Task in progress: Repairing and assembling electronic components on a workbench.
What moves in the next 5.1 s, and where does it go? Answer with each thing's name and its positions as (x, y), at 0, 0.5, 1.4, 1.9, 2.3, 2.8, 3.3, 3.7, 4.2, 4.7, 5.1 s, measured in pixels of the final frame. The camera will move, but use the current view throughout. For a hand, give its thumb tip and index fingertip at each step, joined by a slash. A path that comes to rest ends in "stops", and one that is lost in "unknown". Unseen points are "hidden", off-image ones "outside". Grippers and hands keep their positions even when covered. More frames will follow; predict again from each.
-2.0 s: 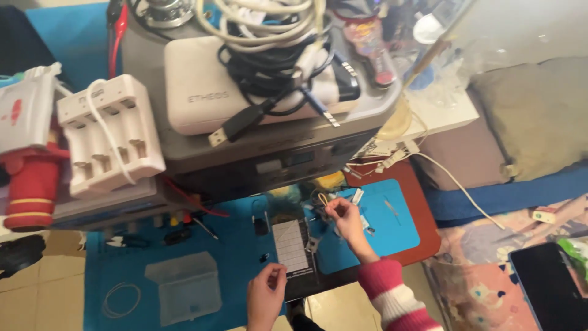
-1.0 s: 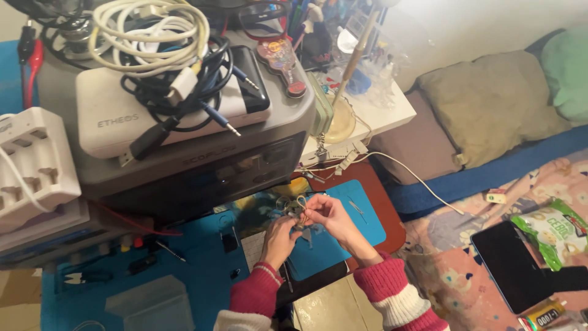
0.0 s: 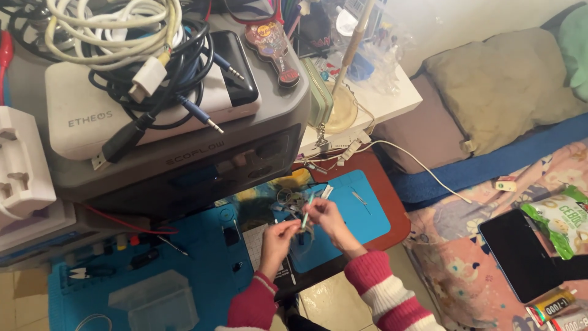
thin pale wire loop: (302, 230) (298, 237) (274, 251) (264, 263) (259, 260) (188, 330) outside outside (119, 318) (86, 330) (87, 326)
green stick tool: (308, 210) (316, 209) (317, 237) (319, 239) stops
left hand: (300, 230)/(301, 222) (292, 234)/(294, 231) (267, 231)/(274, 229) (247, 266)/(244, 265) (223, 285)/(224, 290) outside outside outside outside outside outside
right hand: (305, 209)/(304, 212) (314, 207)/(312, 209) (322, 245)/(323, 236) (294, 240)/(290, 237) (284, 236)/(287, 236) outside outside outside (93, 302)/(95, 299) outside/(61, 330) outside

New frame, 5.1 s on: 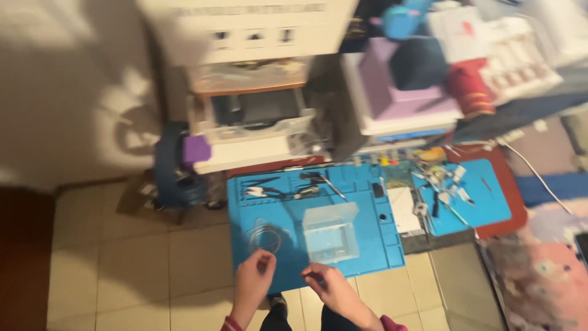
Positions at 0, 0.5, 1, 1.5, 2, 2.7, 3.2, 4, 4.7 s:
thin white stick: hidden hidden hidden hidden (403, 209) (391, 237) (390, 242) (387, 190) (385, 186)
left hand: (273, 257)/(270, 258) (372, 262)/(368, 262) (402, 247)/(397, 248) (376, 265)/(372, 267) (366, 259)/(362, 262) (390, 237)/(388, 237) (384, 235)/(383, 236) (391, 253)/(390, 256) (404, 246)/(402, 250)
right hand: (306, 277)/(304, 273) (398, 253)/(396, 251) (421, 204)/(419, 199) (404, 193)/(399, 187) (402, 214)/(400, 211) (393, 247)/(393, 247) (394, 252)/(393, 251) (386, 202)/(386, 203) (438, 203)/(439, 206)

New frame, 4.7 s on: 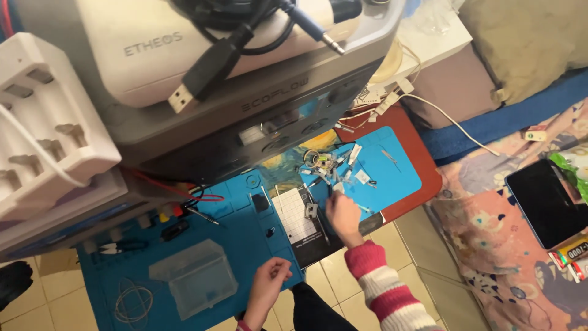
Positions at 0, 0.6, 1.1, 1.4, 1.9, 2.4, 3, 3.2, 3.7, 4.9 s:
green stick tool: (364, 208) (355, 204) (361, 194) hidden hidden hidden (360, 202) stops
soldering tip with white base: hidden hidden hidden hidden (354, 150) (342, 184) (283, 248) (271, 265) (221, 319) (197, 274)
left hand: (288, 264)/(290, 267) (290, 264)/(293, 266) (291, 265)/(294, 268) (292, 266)/(294, 269) (302, 257)/(303, 259) (299, 241)/(298, 236) (266, 262)/(262, 253) (253, 280)/(250, 273) (212, 330)/(210, 323) (172, 328)/(172, 319)
right hand: (324, 201)/(327, 203) (367, 197)/(366, 193) (362, 207)/(366, 200) (358, 190)/(365, 185) (344, 166)/(339, 151) (349, 185)/(346, 181) (289, 254)/(287, 245) (281, 268)/(280, 259) (228, 321)/(225, 317) (201, 278)/(198, 273)

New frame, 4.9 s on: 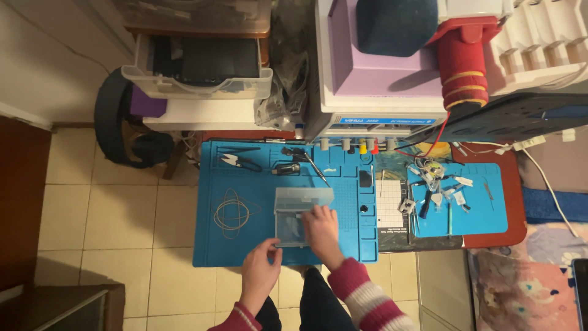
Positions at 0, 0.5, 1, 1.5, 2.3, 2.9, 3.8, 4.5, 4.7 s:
soldering tip with white base: hidden hidden hidden hidden (431, 168) (382, 187) (353, 201) stops
soldering tip with white base: hidden hidden hidden hidden hidden hidden (438, 178) (381, 210) (359, 200)
left hand: (280, 250)/(277, 243) (298, 244)/(299, 231) (297, 244)/(293, 224) (305, 249)/(304, 230) (371, 251)/(368, 251) (357, 257)/(355, 258) (367, 254)/(365, 254) (362, 253)/(359, 253) (359, 257)/(356, 256)
right hand: (307, 221)/(305, 215) (309, 239)/(307, 220) (305, 240)/(310, 219) (317, 242)/(315, 227) (419, 179)/(423, 167) (380, 192)/(380, 183) (432, 182)/(437, 176) (392, 211)/(392, 200) (362, 202)/(361, 198)

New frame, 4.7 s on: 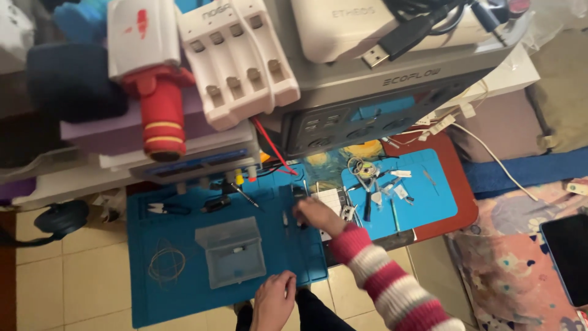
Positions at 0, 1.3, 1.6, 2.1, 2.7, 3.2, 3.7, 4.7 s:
soldering tip with white base: hidden (375, 177) (360, 197) (290, 215) (293, 219) stops
soldering tip with white base: hidden hidden hidden (387, 186) (387, 186) (388, 186) (373, 214) (302, 247)
left hand: (293, 279)/(292, 279) (316, 269)/(317, 268) (307, 270)/(307, 270) (281, 276)/(277, 280) (297, 272)/(293, 274) (318, 270)/(313, 273) (321, 268)/(317, 270) (299, 247)/(298, 236)
right hand: (301, 217)/(298, 215) (375, 177)/(387, 173) (360, 205)/(365, 201) (278, 227)/(279, 225) (327, 213)/(329, 213) (383, 184)/(390, 191) (378, 211)/(370, 209) (306, 254)/(304, 250)

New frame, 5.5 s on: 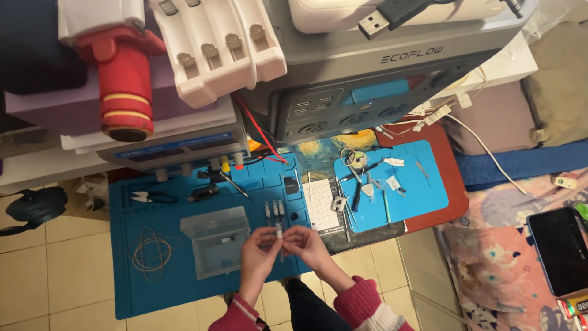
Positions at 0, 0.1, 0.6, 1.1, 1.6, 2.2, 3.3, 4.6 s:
soldering tip with white base: (279, 234) (274, 232) (263, 208) (261, 208) hidden hidden (264, 210) (264, 210)
soldering tip with white base: (378, 185) (378, 185) (378, 185) (378, 185) (378, 185) (378, 185) (393, 203) (292, 236)
left hand: (281, 240)/(277, 231) (279, 236)/(275, 230) (266, 213)/(259, 208) (267, 219)/(262, 217) (221, 271)/(217, 263) (241, 268)/(233, 255) (333, 239)/(331, 229) (293, 242)/(292, 229)
right hand: (284, 243)/(283, 237) (286, 240)/(285, 235) (307, 240)/(308, 240) (276, 215)/(276, 208) (237, 220)/(242, 208) (262, 215)/(264, 200) (394, 213)/(398, 207) (307, 247)/(297, 242)

